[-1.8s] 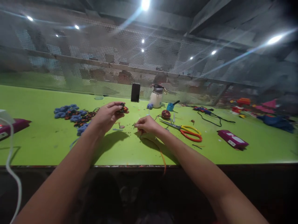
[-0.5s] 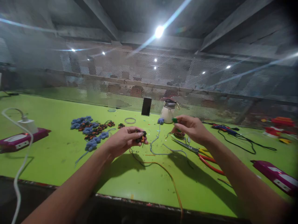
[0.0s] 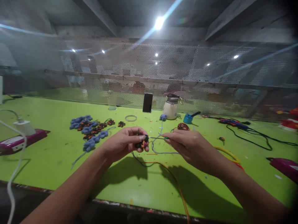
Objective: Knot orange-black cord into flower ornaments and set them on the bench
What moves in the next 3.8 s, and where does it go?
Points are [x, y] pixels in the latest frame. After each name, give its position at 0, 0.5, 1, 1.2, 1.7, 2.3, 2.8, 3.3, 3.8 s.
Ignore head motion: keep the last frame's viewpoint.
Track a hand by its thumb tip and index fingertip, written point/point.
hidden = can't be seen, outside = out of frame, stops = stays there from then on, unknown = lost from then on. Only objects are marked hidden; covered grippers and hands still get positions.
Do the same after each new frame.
orange-black cord flower with trailing cord: [142, 143] [143, 144] [143, 146] [144, 145] [144, 147] stops
green-handled crochet hook: [166, 138] [166, 139] [167, 140] [167, 141] [166, 142] [164, 145] [160, 145] [159, 143] [164, 145]
left hand: [146, 139]/[147, 138] [147, 140]/[150, 138] [148, 141]/[150, 139] [148, 141]/[150, 140] [149, 142]/[151, 142] [152, 145]/[154, 144] [148, 142]/[151, 142] [149, 143]/[152, 142] [151, 144]/[154, 139]
right hand: [169, 141]/[162, 140] [169, 142]/[164, 142] [170, 143]/[166, 143] [170, 144]/[166, 144] [170, 145]/[168, 147] [168, 147]/[169, 152] [162, 145]/[164, 157] [161, 145]/[161, 153] [161, 147]/[150, 138]

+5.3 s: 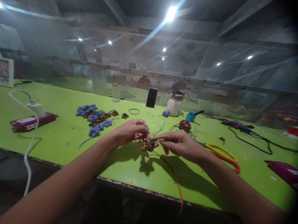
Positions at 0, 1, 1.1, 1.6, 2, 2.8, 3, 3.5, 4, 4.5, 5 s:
orange-black cord flower with trailing cord: [150, 145] [153, 134] [155, 135] [155, 136] [150, 129] [147, 137] [146, 139] [145, 139] [150, 142] [151, 140] [151, 143]
green-handled crochet hook: [161, 141] [164, 131] [165, 131] [164, 131] [164, 131] [171, 134] [168, 137] [168, 137] [167, 133] [165, 132] [166, 128]
left hand: [151, 130]/[148, 130] [153, 131]/[155, 124] [154, 129]/[152, 122] [152, 132]/[154, 133] [161, 137]/[152, 130] [150, 134]/[150, 134] [150, 136]/[149, 135] [147, 136]/[149, 134] [152, 139]/[150, 139] [150, 137]/[152, 135] [158, 138]/[155, 139]
right hand: [161, 143]/[152, 138] [164, 134]/[157, 129] [165, 134]/[158, 129] [166, 135]/[158, 130] [164, 134]/[158, 128] [168, 137]/[162, 131] [168, 139]/[162, 136] [170, 140]/[163, 137] [168, 135]/[162, 135] [165, 134]/[160, 133] [166, 131]/[162, 131]

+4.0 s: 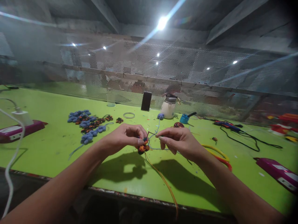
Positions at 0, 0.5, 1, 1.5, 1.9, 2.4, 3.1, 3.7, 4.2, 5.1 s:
orange-black cord flower with trailing cord: [143, 146] [144, 144] [145, 147] [141, 146] [140, 148] [135, 139] [135, 136] [134, 142] [130, 133] [123, 128]
green-handled crochet hook: [159, 137] [158, 135] [159, 132] [161, 132] [163, 132] [169, 135] [179, 147] stops
left hand: [145, 143]/[143, 143] [143, 141]/[145, 139] [151, 142]/[149, 143] [148, 142]/[149, 140] [148, 142]/[147, 144] [142, 133]/[141, 134] [141, 131]/[142, 131] [144, 139]/[144, 140] [136, 127]/[137, 128] [132, 123]/[131, 124]
right hand: [161, 139]/[156, 138] [158, 138]/[154, 137] [159, 134]/[156, 135] [161, 134]/[158, 134] [162, 134]/[158, 133] [167, 135]/[163, 136] [138, 140]/[137, 136] [152, 122]/[150, 126] [139, 141]/[139, 149] [172, 123]/[171, 127]

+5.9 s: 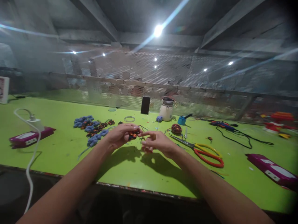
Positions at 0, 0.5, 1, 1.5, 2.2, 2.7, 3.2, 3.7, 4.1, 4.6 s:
orange-black cord flower with trailing cord: [134, 134] [136, 139] [140, 152] [139, 145] [140, 144] [142, 146] [144, 145] [144, 145] [144, 145] [141, 137]
left hand: [139, 129]/[140, 129] [143, 134]/[142, 135] [150, 149]/[148, 151] [148, 140]/[146, 143] [147, 138]/[144, 142] [147, 137]/[145, 141] [148, 138]/[148, 141] [146, 140]/[145, 139] stops
right hand: [141, 143]/[138, 137] [153, 132]/[153, 134] [148, 138]/[149, 139] [151, 129]/[151, 132] [144, 141]/[147, 141] [146, 138]/[148, 134] [145, 138]/[148, 141] [146, 137]/[147, 140] [145, 136]/[148, 139] [146, 138]/[148, 142]

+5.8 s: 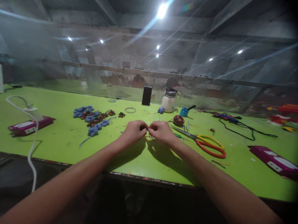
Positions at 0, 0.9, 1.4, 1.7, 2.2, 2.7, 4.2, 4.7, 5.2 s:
orange-black cord flower with trailing cord: [143, 129] [143, 141] [141, 141] [142, 142] [141, 142] [142, 143] [141, 136] [141, 137] [142, 131]
left hand: [145, 130]/[149, 130] [149, 136]/[148, 135] [148, 137]/[149, 136] [148, 137]/[148, 137] [146, 137]/[145, 135] [148, 138]/[150, 137] [148, 130]/[147, 131] [148, 130]/[145, 132] [147, 123]/[145, 126]
right hand: [150, 130]/[148, 132] [150, 134]/[150, 137] [152, 135]/[152, 137] [151, 135]/[150, 137] [148, 134]/[148, 132] [153, 125]/[153, 127] [154, 130]/[154, 129] [159, 125]/[158, 126] [164, 125]/[165, 127]

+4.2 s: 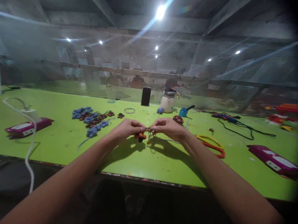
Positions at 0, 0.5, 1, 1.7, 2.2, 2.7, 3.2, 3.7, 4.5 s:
orange-black cord flower with trailing cord: [140, 136] [141, 137] [141, 132] [142, 142] [143, 143] [142, 137] [143, 138] [145, 137] [149, 134]
left hand: [147, 130]/[146, 132] [147, 130]/[144, 133] [146, 124]/[144, 126] [153, 134]/[148, 138] [154, 135]/[151, 141] [150, 129]/[146, 135] [150, 131]/[148, 132] [150, 130]/[147, 131] [150, 126]/[149, 125]
right hand: [153, 130]/[153, 130] [157, 126]/[157, 126] [163, 125]/[164, 128] [160, 119]/[160, 123] [150, 122]/[150, 122] [148, 133]/[149, 136] [152, 127]/[150, 129] [149, 131]/[149, 134] [150, 128]/[149, 127]

